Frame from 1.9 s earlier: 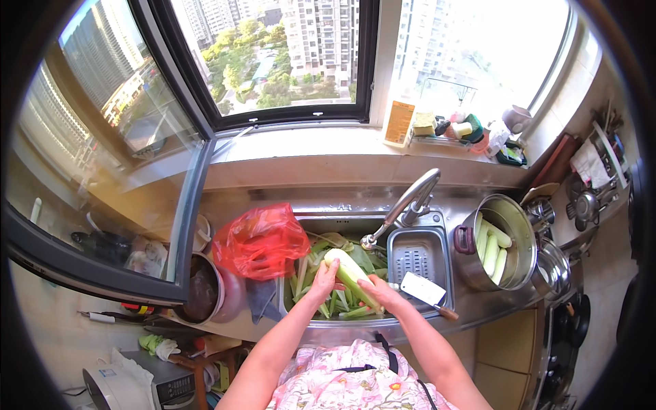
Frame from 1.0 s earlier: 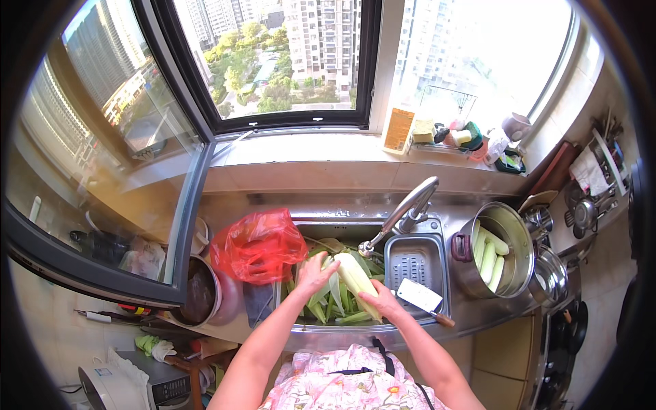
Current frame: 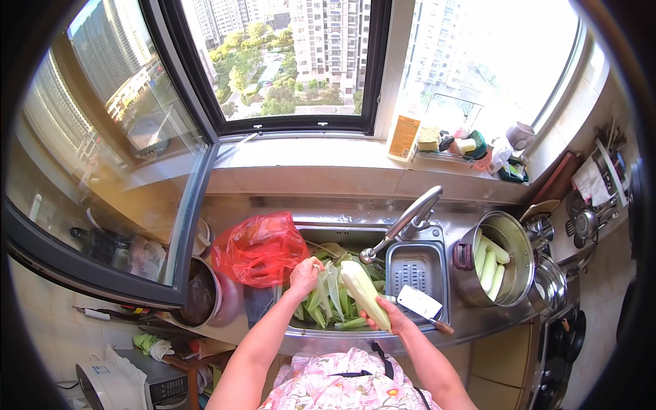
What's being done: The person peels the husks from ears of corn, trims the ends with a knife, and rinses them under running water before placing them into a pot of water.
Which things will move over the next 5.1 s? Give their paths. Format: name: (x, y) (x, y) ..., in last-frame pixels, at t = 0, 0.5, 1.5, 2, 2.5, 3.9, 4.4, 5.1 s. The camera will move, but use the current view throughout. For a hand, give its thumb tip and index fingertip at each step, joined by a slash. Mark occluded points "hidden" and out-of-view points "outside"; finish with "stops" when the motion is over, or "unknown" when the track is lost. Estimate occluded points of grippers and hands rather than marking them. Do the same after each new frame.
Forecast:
ear of corn: (364, 293) (357, 287) (374, 301) (352, 290) (331, 280) (318, 289) (314, 282) (322, 283)
cleaver with wooden handle: (423, 304) (423, 304) (423, 304) (423, 304) (417, 304) (338, 282) (345, 281) (421, 303)
left hand: (316, 269)/(320, 266) (344, 279)/(345, 260) (328, 278)/(320, 263) (362, 289)/(357, 280) (337, 296)/(323, 277) (323, 305)/(309, 290) (320, 285)/(317, 268) (303, 258)/(328, 263)
right hand: (379, 296)/(362, 304) (362, 293)/(362, 290) (388, 298)/(368, 310) (388, 301)/(390, 305) (426, 324)/(432, 306) (356, 303)/(356, 297) (355, 300)/(354, 300) (426, 330)/(432, 317)

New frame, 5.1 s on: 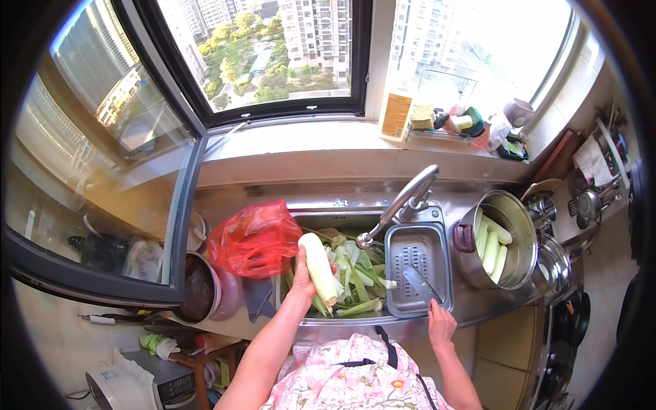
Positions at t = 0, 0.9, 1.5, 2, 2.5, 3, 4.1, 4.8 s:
ear of corn: (319, 271) (349, 263) (333, 271) (330, 278) (309, 286) (315, 281) (355, 278) (356, 248)
cleaver with wooden handle: (422, 286) (411, 264) stops
left hand: (298, 246)/(324, 250) (341, 240)/(352, 244) (325, 248)/(339, 251) (330, 258)/(340, 262) (306, 262)/(326, 270) (314, 259)/(325, 261) (354, 275)/(351, 281) (351, 241)/(362, 249)
right hand: (429, 314)/(434, 301) (394, 285)/(400, 276) (357, 269)/(363, 274) (347, 265)/(351, 269) (368, 265)/(370, 271) (367, 271)/(373, 274) (373, 254)/(378, 259) (372, 246)/(378, 243)

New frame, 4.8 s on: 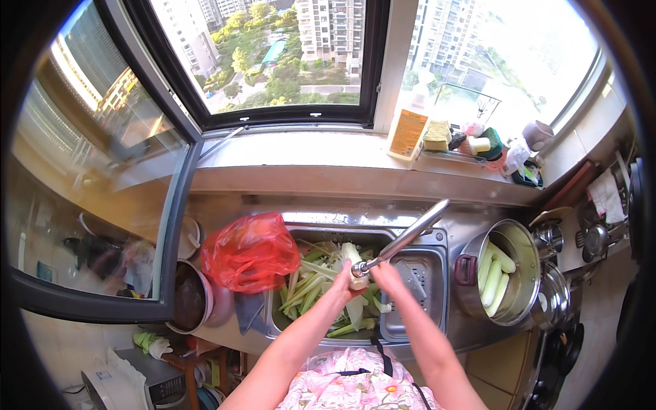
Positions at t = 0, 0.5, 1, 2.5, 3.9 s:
ear of corn: (354, 266) (359, 289) (343, 268) (338, 271) (346, 280)
left hand: (349, 259)/(360, 268) (351, 252)/(351, 258) (336, 264)/(347, 270) (327, 262)/(342, 263) (353, 286)/(344, 278)
right hand: (370, 266)/(377, 263) (363, 294)/(370, 279) (346, 282)/(353, 267) (341, 277)/(339, 260) (424, 228)/(440, 216)

